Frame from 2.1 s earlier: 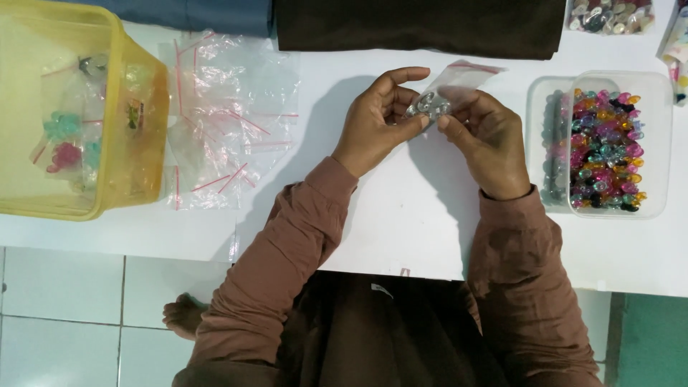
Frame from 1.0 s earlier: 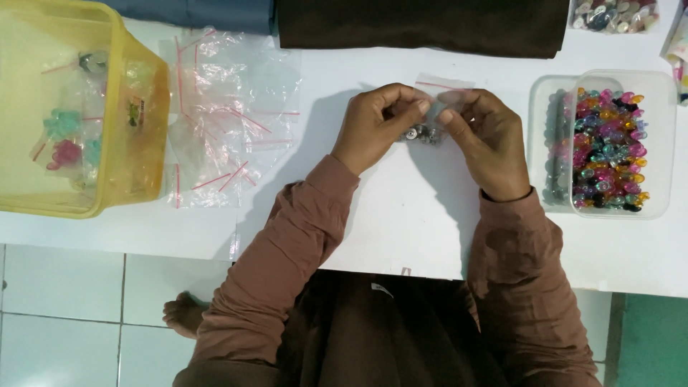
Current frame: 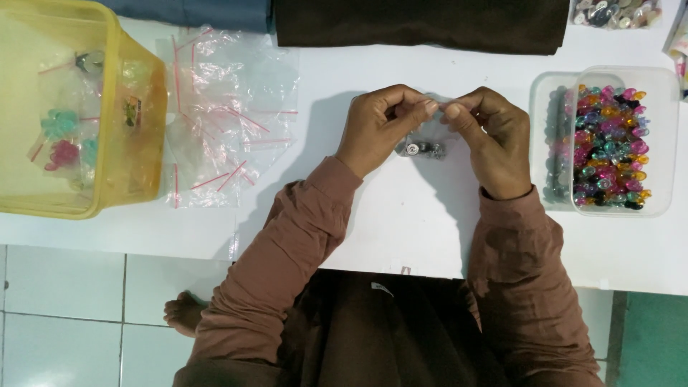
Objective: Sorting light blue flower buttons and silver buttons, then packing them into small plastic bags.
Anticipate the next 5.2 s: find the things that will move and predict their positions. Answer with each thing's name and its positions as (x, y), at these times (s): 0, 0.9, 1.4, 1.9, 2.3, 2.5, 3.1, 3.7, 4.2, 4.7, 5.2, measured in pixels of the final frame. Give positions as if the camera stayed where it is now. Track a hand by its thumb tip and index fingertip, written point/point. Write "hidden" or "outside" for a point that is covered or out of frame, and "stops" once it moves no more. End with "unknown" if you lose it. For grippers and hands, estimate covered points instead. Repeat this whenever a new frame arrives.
small clear zip bag of silver buttons: (427, 129) (455, 93) (451, 110) (425, 134) (429, 130) (424, 128) (425, 126) (422, 129) (424, 129) (421, 132) (420, 134)
left hand: (431, 104)/(432, 107) (438, 127)/(439, 82) (426, 105)/(417, 57) (427, 98)/(422, 64) (429, 104)/(428, 72) (424, 99)/(426, 70) (432, 117)/(433, 77) (429, 121)/(436, 83) (438, 119)/(435, 80) (429, 121)/(436, 88) (427, 126)/(439, 96)
right hand: (444, 104)/(445, 111) (468, 93)/(459, 95) (466, 97)/(478, 71) (435, 121)/(439, 100) (454, 105)/(448, 105) (451, 107)/(447, 107) (451, 105)/(448, 88) (450, 108)/(440, 106) (439, 116)/(442, 108) (438, 113)/(438, 114) (435, 117)/(435, 114)

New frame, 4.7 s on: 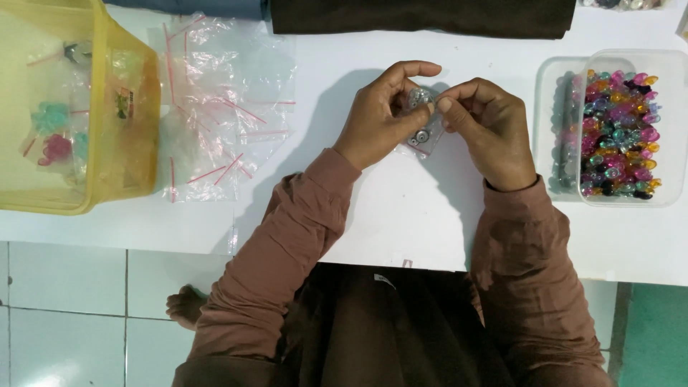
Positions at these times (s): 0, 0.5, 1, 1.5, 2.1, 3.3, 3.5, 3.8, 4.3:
small clear zip bag of silver buttons: (421, 121) (420, 123) (421, 125) (426, 118) (436, 97) (448, 92) (449, 91) (452, 94) (457, 107)
left hand: (431, 109)/(438, 74) (428, 115)/(440, 83) (432, 117)/(443, 87) (437, 109)/(444, 74) (416, 77)/(422, 54) (439, 111)/(440, 65) (433, 93)/(441, 66) (438, 99)/(448, 68) (444, 109)/(458, 91)
right hand: (440, 101)/(440, 103) (436, 106)/(437, 103) (436, 104)/(437, 103) (449, 94)/(450, 97) (435, 114)/(449, 88) (478, 78)/(489, 65) (482, 75)/(492, 62) (480, 76)/(494, 62) (465, 86)/(485, 64)

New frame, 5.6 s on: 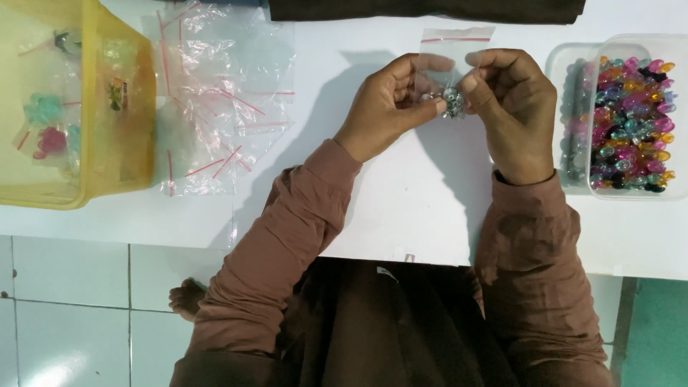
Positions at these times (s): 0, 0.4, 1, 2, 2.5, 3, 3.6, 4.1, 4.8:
small clear zip bag of silver buttons: (453, 75) (449, 78) (452, 86) (450, 93) (443, 96) (437, 105) (441, 105) (447, 106) (446, 102)
left hand: (444, 104)/(450, 69) (443, 106)/(447, 64) (443, 88)/(451, 77) (444, 104)/(445, 78) (436, 83)/(439, 75) (443, 86)/(443, 83) (444, 85)/(444, 84) (450, 85)/(445, 88) (448, 83)/(447, 80)
right hand: (465, 77)/(472, 61) (463, 79)/(471, 64) (463, 81)/(464, 74) (448, 90)/(456, 82) (454, 81)/(461, 74) (455, 80)/(456, 87) (457, 83)/(456, 90) (463, 85)/(460, 93) (465, 81)/(462, 80)

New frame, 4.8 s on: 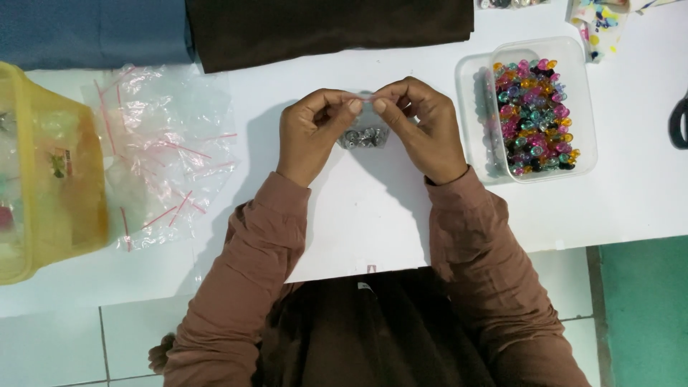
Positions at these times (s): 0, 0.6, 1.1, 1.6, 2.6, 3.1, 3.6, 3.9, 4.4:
small clear zip bag of silver buttons: (363, 120) (362, 124) (363, 122) (366, 117) (354, 113) (367, 98) (259, 122) outside (21, 164)
left hand: (360, 104)/(361, 101) (361, 106)/(357, 106) (360, 106)/(360, 108) (352, 96)/(364, 101) (341, 95)/(350, 95) (357, 121)/(356, 95) (242, 151)/(229, 116) outside (1, 166)/(17, 151)
right hand: (374, 100)/(373, 99) (367, 107)/(371, 104) (372, 103)/(375, 103) (380, 97)/(378, 105) (364, 106)/(364, 98) (372, 98)/(373, 92) (277, 119)/(283, 110) outside outside

